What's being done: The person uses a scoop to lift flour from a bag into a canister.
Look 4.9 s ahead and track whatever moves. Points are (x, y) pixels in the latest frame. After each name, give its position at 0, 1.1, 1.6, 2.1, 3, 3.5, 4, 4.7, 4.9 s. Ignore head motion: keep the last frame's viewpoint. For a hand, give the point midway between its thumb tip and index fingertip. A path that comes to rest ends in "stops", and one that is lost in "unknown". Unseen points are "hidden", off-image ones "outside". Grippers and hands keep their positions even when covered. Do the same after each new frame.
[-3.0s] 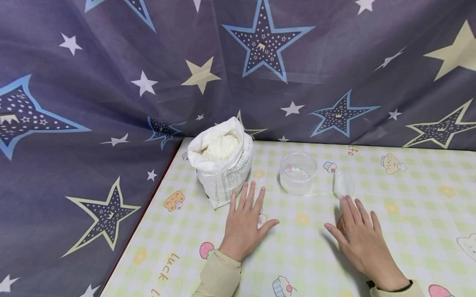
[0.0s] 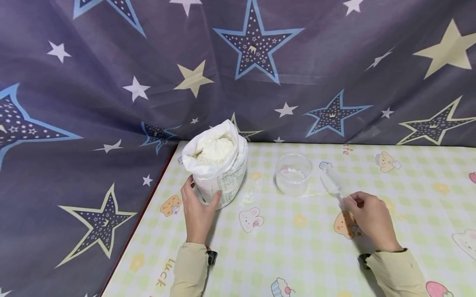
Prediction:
clear plastic scoop: (334, 185) (338, 185) (340, 177) (338, 165) (305, 150) (282, 143) (260, 138) (254, 141) (252, 141)
right hand: (339, 200) (351, 185) (360, 175) (359, 162) (320, 144) (297, 135) (274, 131) (264, 131) (262, 132)

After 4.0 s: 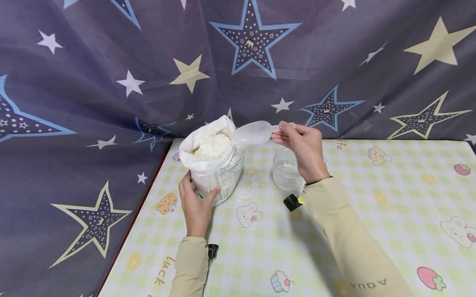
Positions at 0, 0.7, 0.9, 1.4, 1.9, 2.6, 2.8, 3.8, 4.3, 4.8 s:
clear plastic scoop: (258, 133) (252, 136) (250, 136) (242, 139) (236, 142) (228, 146) (228, 145) (227, 141) stops
right hand: (272, 126) (262, 126) (260, 127) (250, 131) (242, 135) (236, 137) (238, 136) (243, 134) stops

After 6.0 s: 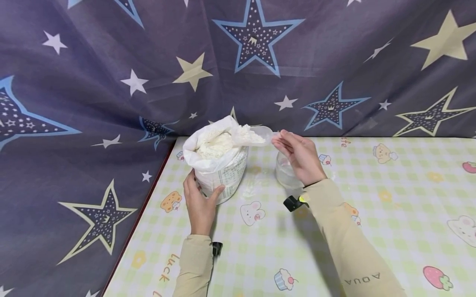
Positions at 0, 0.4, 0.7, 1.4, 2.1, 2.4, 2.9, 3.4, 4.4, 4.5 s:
clear plastic scoop: (257, 136) (267, 137) (277, 137) (297, 143) (310, 148) stops
right hand: (273, 133) (285, 134) (295, 135) (316, 142) (328, 144) (328, 144) (327, 143) (323, 143) (316, 141) (315, 140)

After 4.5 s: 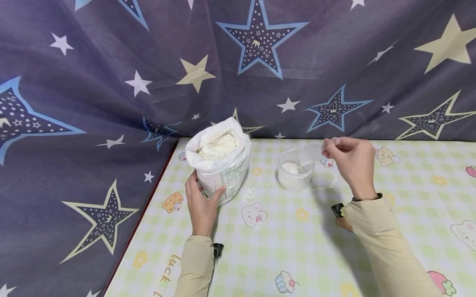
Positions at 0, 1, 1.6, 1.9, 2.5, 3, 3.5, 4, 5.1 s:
clear plastic scoop: (312, 154) (302, 140) (281, 135) (273, 135) (262, 135) (253, 137) (254, 136) (246, 140) (228, 146)
right hand: (318, 142) (312, 131) (291, 124) (283, 124) (274, 124) (263, 127) (265, 126) (254, 132) (233, 143)

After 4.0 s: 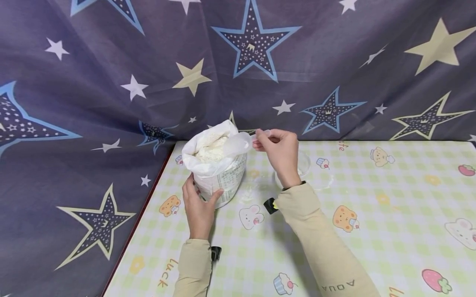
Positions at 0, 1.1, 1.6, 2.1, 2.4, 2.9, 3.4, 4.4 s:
clear plastic scoop: (242, 142) (224, 148) (214, 151) (218, 149) (222, 149) (225, 149) (232, 147) (270, 143)
right hand: (250, 134) (229, 145) (215, 147) (228, 141) (235, 141) (238, 140) (246, 139) (286, 139)

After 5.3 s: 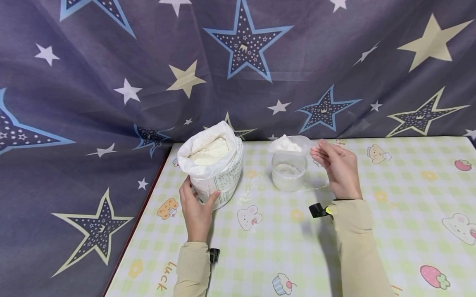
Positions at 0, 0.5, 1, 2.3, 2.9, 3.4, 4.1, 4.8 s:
clear plastic scoop: (295, 145) (301, 151) (303, 154) (302, 153) (297, 146) (281, 142) (247, 137) (232, 140)
right hand: (311, 141) (317, 144) (316, 147) (308, 145) (307, 139) (293, 132) (259, 126) (242, 128)

